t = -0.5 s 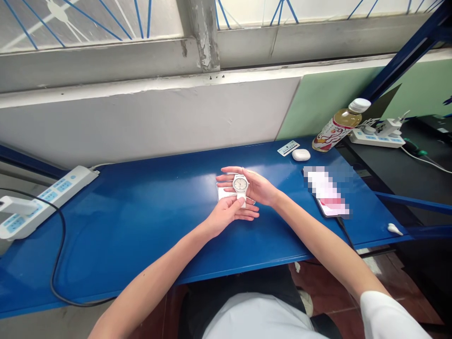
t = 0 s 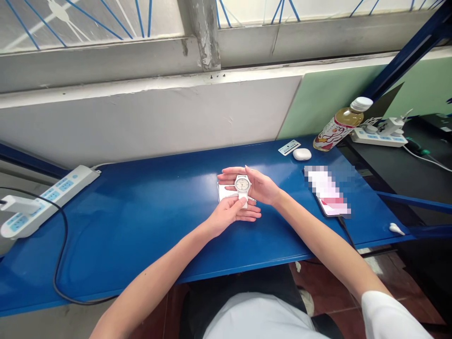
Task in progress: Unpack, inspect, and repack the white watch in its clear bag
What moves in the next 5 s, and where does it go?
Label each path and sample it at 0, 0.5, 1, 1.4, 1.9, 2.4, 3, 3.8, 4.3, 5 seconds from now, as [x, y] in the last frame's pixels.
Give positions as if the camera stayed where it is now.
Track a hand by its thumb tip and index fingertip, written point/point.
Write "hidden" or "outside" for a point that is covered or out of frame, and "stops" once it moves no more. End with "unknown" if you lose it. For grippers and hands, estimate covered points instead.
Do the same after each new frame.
white wristwatch: [242, 186] [242, 178] [237, 189] [242, 185] [251, 184] [251, 187] [247, 187] [245, 188] hidden hidden
clear plastic bag with white card and round tag: [226, 192] [226, 192] [239, 197] [242, 192] stops
left hand: [249, 196]/[256, 205] [237, 188]/[243, 192] [232, 194]/[239, 183] [241, 200]/[237, 178] [237, 200]/[236, 183] [236, 196]/[237, 184] [236, 198]/[236, 183] stops
right hand: [243, 166]/[225, 172] [243, 167]/[228, 165] [248, 197]/[238, 189] [256, 190]/[246, 184] [264, 187]/[257, 182] [262, 191]/[255, 186] [257, 189]/[252, 188] [257, 195]/[249, 191] [254, 195]/[247, 187] [252, 196]/[244, 187]

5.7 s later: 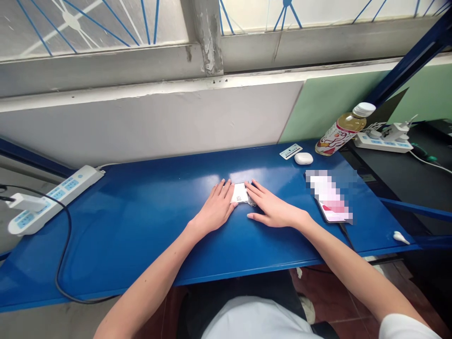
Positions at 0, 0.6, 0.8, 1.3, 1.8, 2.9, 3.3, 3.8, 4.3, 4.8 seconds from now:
white wristwatch: hidden hidden hidden hidden [250, 186] [247, 200] stops
clear plastic bag with white card and round tag: [239, 194] [239, 193] [239, 194] [245, 195] [249, 187] [247, 198] stops
left hand: [236, 203]/[236, 186] [237, 203]/[236, 186] [237, 203]/[235, 186] [239, 204]/[241, 186] [239, 204]/[236, 179] [244, 218]/[241, 184] stops
right hand: [249, 218]/[242, 189] [242, 213]/[238, 190] [247, 198]/[243, 191] [259, 190]/[253, 187] [264, 176]/[261, 175] [253, 213]/[248, 178] stops

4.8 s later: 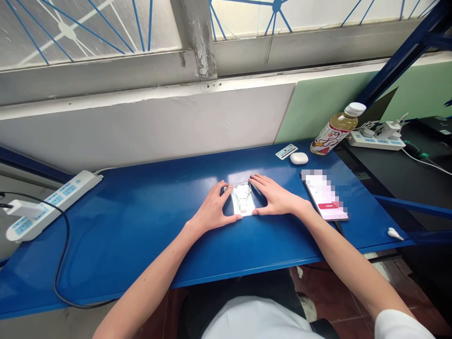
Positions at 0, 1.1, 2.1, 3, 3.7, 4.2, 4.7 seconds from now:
left hand: [240, 217]/[236, 188] [232, 209]/[232, 188] [232, 209]/[229, 186] [236, 207]/[230, 187] [237, 209]/[230, 187] [233, 213]/[229, 188] [230, 210]/[230, 189]
right hand: [253, 214]/[247, 179] [253, 203]/[251, 184] [255, 208]/[250, 184] stops

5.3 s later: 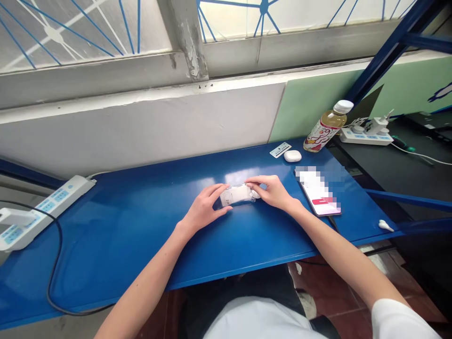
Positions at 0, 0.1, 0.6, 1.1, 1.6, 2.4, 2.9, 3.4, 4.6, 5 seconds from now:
right hand: [249, 185]/[244, 185] [248, 184]/[244, 185] [249, 207]/[242, 182] [249, 208]/[243, 182] [250, 208]/[242, 182] [243, 194]/[236, 188] [250, 190]/[237, 190] [249, 192]/[244, 191] [248, 197]/[244, 194] [254, 196]/[253, 192]

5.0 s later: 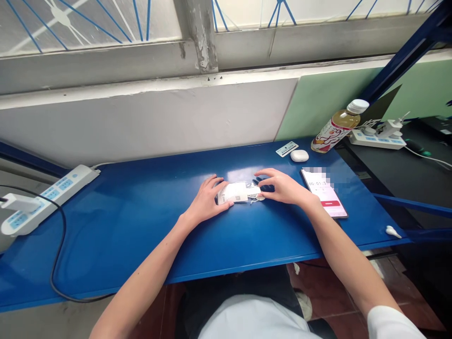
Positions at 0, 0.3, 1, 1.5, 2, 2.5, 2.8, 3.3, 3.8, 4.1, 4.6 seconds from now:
white wristwatch: [248, 190] [250, 191] [252, 191] [253, 187] [272, 157] [250, 191] [247, 187] [237, 177] [237, 175] [238, 176] [239, 185]
clear plastic bag with white card and round tag: [235, 193] [237, 194] [235, 194] [235, 193] [234, 193] [237, 195] [223, 193] stops
left hand: [231, 203]/[229, 185] [232, 204]/[231, 185] [233, 204]/[230, 186] [232, 203]/[230, 187] [230, 203]/[228, 184] [238, 204]/[241, 186] [235, 199]/[240, 200] [242, 195]/[252, 202] [242, 194]/[250, 202] [243, 198]/[252, 206] [242, 200]/[250, 201]
right hand: [259, 194]/[257, 191] [254, 199]/[249, 189] [255, 197]/[250, 189] [256, 189]/[249, 186] [277, 162]/[271, 158] [246, 193]/[244, 188] [237, 194]/[243, 188] [238, 163]/[222, 169] [241, 167]/[223, 170] [241, 167]/[224, 169] [242, 166]/[237, 169]

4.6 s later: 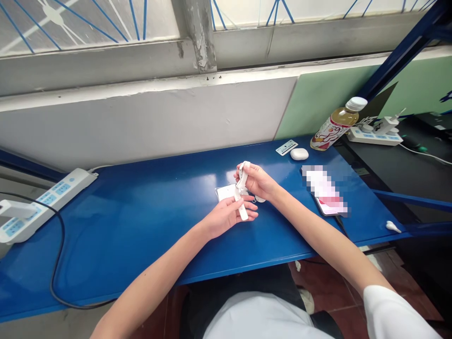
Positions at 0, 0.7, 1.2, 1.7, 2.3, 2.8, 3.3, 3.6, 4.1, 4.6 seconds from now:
white wristwatch: [242, 185] [240, 183] [247, 176] [250, 174] [241, 185] [239, 187] [240, 188] [240, 187] [240, 185] [239, 181]
left hand: [246, 200]/[253, 200] [247, 202]/[255, 203] [245, 201]/[249, 187] [241, 198]/[246, 187] [247, 204]/[248, 195] [247, 199]/[256, 203] [246, 198]/[253, 207] [248, 200]/[255, 207] [247, 198]/[253, 206] [240, 193]/[247, 196]
right hand: [244, 166]/[239, 168] [241, 168]/[229, 164] [254, 156]/[249, 155] [251, 169]/[251, 163] [238, 182]/[241, 179] [234, 179]/[225, 178] [243, 171]/[226, 172] [237, 180]/[226, 174] [244, 171]/[227, 171] [243, 169]/[229, 168]

